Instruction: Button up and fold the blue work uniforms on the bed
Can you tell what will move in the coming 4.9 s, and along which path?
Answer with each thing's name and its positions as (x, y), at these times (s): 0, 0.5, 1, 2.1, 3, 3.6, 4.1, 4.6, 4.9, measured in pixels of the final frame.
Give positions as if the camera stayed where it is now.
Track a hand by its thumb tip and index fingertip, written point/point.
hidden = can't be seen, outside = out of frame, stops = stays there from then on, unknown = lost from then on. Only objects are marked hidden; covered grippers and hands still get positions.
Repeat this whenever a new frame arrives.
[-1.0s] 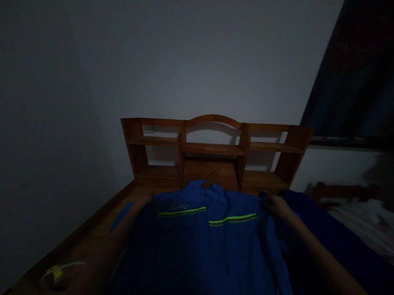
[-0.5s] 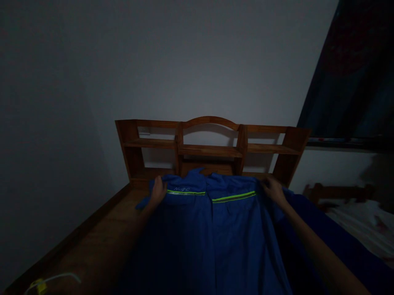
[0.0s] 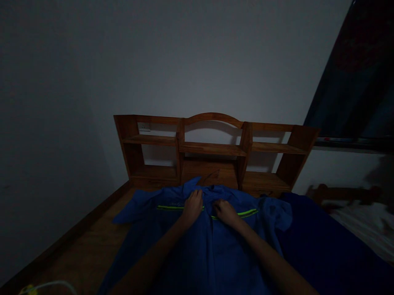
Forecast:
left hand: (198, 198)/(201, 194) (199, 205)/(203, 199) (199, 205)/(203, 199) (201, 206)/(204, 202) (202, 206)/(203, 205) (202, 205)/(203, 205) (205, 208)/(206, 207) (207, 206)/(208, 208) (209, 207)/(208, 209)
right hand: (218, 207)/(214, 206) (212, 203)/(210, 193) (211, 198)/(210, 196) (212, 214)/(212, 202) (215, 216)/(213, 211) (214, 213)/(209, 204) (213, 209)/(207, 206) (213, 208)/(211, 207) (212, 210)/(211, 209)

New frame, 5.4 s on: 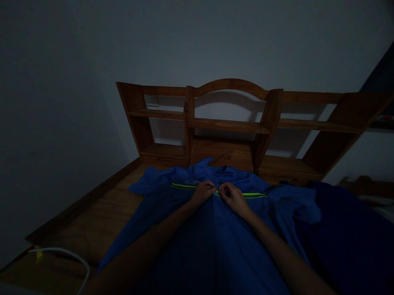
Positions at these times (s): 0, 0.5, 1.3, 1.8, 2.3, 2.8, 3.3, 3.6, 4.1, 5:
blue work shirt with neon stripes: (214, 224) (214, 224) (215, 224) (214, 224) (214, 224) (214, 224) (211, 220) (210, 218) (215, 220) (225, 202)
left hand: (217, 189)/(215, 189) (216, 188)/(215, 189) (218, 187)/(216, 186) (218, 191)/(217, 187) (218, 191)/(217, 187) (217, 191)/(217, 186) (215, 190)/(215, 187) (213, 188)/(213, 181) (176, 177)/(176, 168) (193, 155)/(186, 137)
right hand: (222, 193)/(220, 190) (222, 192)/(220, 189) (222, 187)/(221, 188) (222, 188)/(220, 188) (221, 190)/(219, 189) (222, 187)/(221, 189) (227, 165)/(226, 163) (225, 161)/(224, 153) (256, 184)/(258, 180) (262, 161)/(260, 150)

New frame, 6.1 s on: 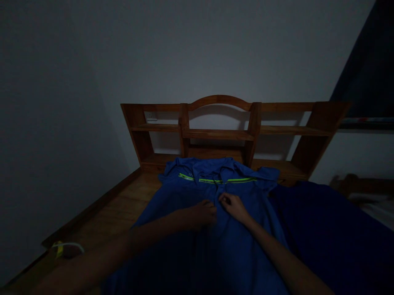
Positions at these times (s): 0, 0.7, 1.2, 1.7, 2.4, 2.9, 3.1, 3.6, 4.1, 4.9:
blue work shirt with neon stripes: (214, 221) (220, 231) (220, 225) (218, 219) (216, 223) stops
left hand: (204, 224)/(211, 227) outside unknown
right hand: (223, 201)/(219, 201) (226, 202)/(221, 202) (227, 202)/(222, 202) (230, 203)/(223, 200) (224, 211)/(221, 206) (228, 207)/(221, 206) (228, 206)/(221, 204) (222, 203)/(217, 199) (223, 198)/(219, 197) (221, 199)/(220, 200)

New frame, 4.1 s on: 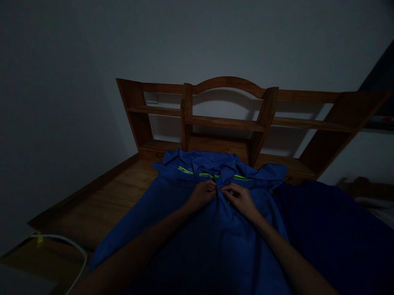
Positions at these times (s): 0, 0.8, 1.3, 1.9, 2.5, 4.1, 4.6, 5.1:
blue work shirt with neon stripes: (217, 219) (217, 219) (218, 220) (218, 220) (218, 220) (224, 227) (216, 227) (215, 226)
right hand: (225, 191)/(221, 191) (223, 193)/(222, 193) (220, 196)/(221, 193) (221, 193)/(222, 194) (222, 193)/(222, 193) (227, 189)/(225, 193) (239, 181)/(237, 182) (262, 194)/(268, 198)

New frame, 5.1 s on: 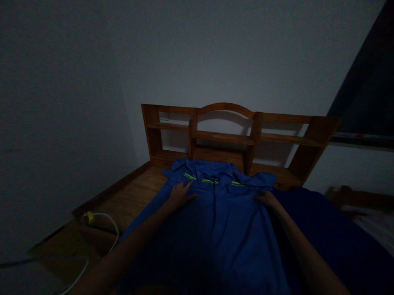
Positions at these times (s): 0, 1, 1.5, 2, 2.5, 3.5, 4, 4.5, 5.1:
blue work shirt with neon stripes: (214, 221) (212, 206) (214, 205) (214, 205) (215, 204) (215, 206) stops
left hand: (195, 194)/(190, 182) (197, 180)/(199, 175) (215, 204)/(215, 207) (216, 212)/(217, 210) (219, 204)/(218, 202) (219, 198)/(218, 202) (219, 204)/(217, 200) stops
right hand: (253, 196)/(258, 199) (253, 183)/(256, 182) (223, 206)/(221, 211) (222, 208)/(220, 211) (222, 203)/(220, 203) (221, 204)/(222, 204) (220, 208)/(221, 205) stops

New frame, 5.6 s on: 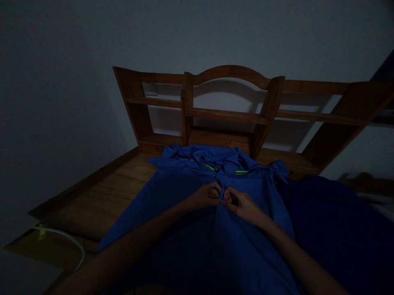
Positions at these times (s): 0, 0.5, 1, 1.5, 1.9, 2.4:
left hand: (224, 204)/(221, 195) (226, 204)/(223, 195) (224, 210)/(223, 198) (225, 205)/(223, 199) (223, 205)/(222, 201) (224, 205)/(226, 202)
right hand: (225, 202)/(226, 201) (226, 199)/(227, 205) (225, 201)/(226, 206) (228, 193)/(232, 205) (233, 186)/(237, 200) (233, 186)/(238, 199)

